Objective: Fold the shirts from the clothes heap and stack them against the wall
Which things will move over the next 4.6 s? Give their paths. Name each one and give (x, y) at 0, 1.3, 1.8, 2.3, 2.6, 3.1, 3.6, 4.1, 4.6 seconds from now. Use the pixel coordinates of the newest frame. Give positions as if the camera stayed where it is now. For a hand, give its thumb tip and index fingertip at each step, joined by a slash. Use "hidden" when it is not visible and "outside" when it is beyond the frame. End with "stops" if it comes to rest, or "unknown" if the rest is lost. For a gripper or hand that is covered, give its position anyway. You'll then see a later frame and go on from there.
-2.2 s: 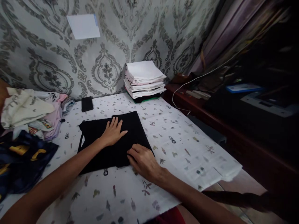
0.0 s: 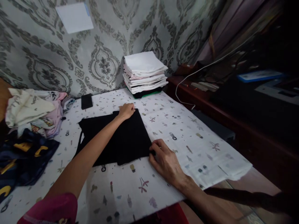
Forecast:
black shirt: (117, 138) (109, 138) (90, 141) (89, 139) (90, 142) (94, 141) (91, 146) (87, 143) (90, 145)
left hand: (134, 109)/(134, 110) (121, 106)/(127, 104) (79, 118)/(79, 117) (77, 124)/(79, 121) (99, 130)/(103, 123) (107, 118)/(109, 113) (106, 132)/(108, 123) (112, 181)/(120, 160) (92, 125)/(93, 117)
right hand: (152, 152)/(149, 151) (124, 145)/(130, 148) (73, 166)/(72, 165) (65, 171)/(67, 166) (64, 187)/(64, 166) (63, 187)/(65, 167) (89, 129)/(85, 131) (95, 129)/(92, 122) (101, 144)/(105, 130)

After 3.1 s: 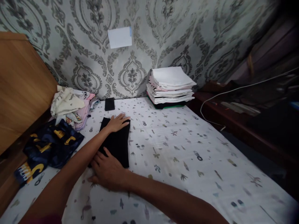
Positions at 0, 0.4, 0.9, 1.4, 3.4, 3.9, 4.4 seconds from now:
black shirt: (114, 142) (114, 147) (107, 144) (105, 149) (188, 66) (190, 66) hidden
left hand: (128, 123)/(129, 118) (127, 136)/(129, 127) (132, 187)/(140, 167) (115, 127)/(116, 119) (161, 74)/(158, 69) (152, 86)/(149, 83) (91, 122)/(94, 120)
right hand: (86, 178)/(89, 160) (116, 130)/(111, 131) (116, 130)/(114, 124) (122, 147)/(127, 133) (196, 66)/(194, 61) (165, 75)/(165, 70) unknown

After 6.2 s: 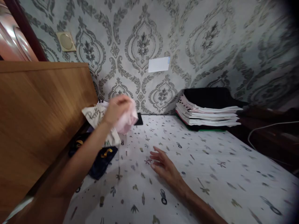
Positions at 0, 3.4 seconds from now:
pink printed T-shirt: (126, 117) (191, 215)
cream printed shirt: (99, 121) (104, 108)
left hand: (131, 104)/(128, 103) (141, 187)/(135, 169)
right hand: (151, 163)/(151, 148) outside/(223, 222)

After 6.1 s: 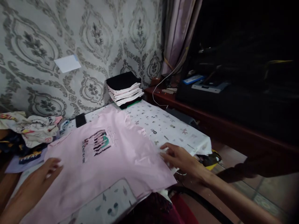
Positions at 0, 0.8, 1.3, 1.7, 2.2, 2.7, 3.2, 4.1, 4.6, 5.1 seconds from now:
pink printed T-shirt: (100, 159) (113, 149) (110, 151) (106, 152) (105, 151) (109, 150) (110, 149) (103, 157) (103, 162) (105, 160)
right hand: (159, 153)/(159, 152) (149, 127)/(150, 129) (128, 128)/(126, 128) (111, 132)/(110, 130) (119, 120)/(119, 117) (128, 115)/(126, 114) (127, 115)/(125, 110) (124, 129)/(119, 130) (130, 131)/(129, 131) (130, 114)/(130, 114)

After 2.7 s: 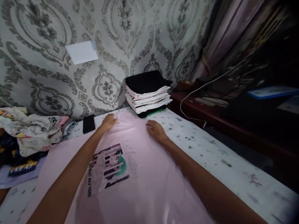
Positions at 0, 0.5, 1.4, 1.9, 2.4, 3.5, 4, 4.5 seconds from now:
pink printed T-shirt: (119, 174) (122, 176) (112, 195) (113, 210) (114, 196) (120, 191) (115, 199) (112, 201)
left hand: (115, 120)/(114, 118) (121, 119)/(121, 120) (51, 153)/(56, 152) (38, 191)/(53, 181) (41, 185)/(55, 177) (38, 169)/(41, 167) (48, 166)/(48, 158) (66, 179)/(67, 165)
right hand: (148, 127)/(145, 125) (147, 128)/(145, 120) (147, 154)/(138, 153) (163, 167)/(158, 164) (152, 127)/(151, 127) (151, 126)/(151, 128) (150, 125)/(150, 121) (150, 136)/(146, 130)

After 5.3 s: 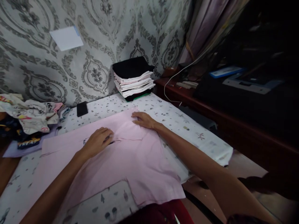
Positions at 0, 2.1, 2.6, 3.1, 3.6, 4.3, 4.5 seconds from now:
pink printed T-shirt: (105, 156) (86, 147) (92, 146) (96, 143) stops
right hand: (133, 122)/(131, 117) (141, 109)/(143, 111) (151, 129)/(151, 127) (154, 130)/(151, 126) (155, 129)/(152, 124) (159, 129)/(154, 123) (157, 128)/(153, 126)

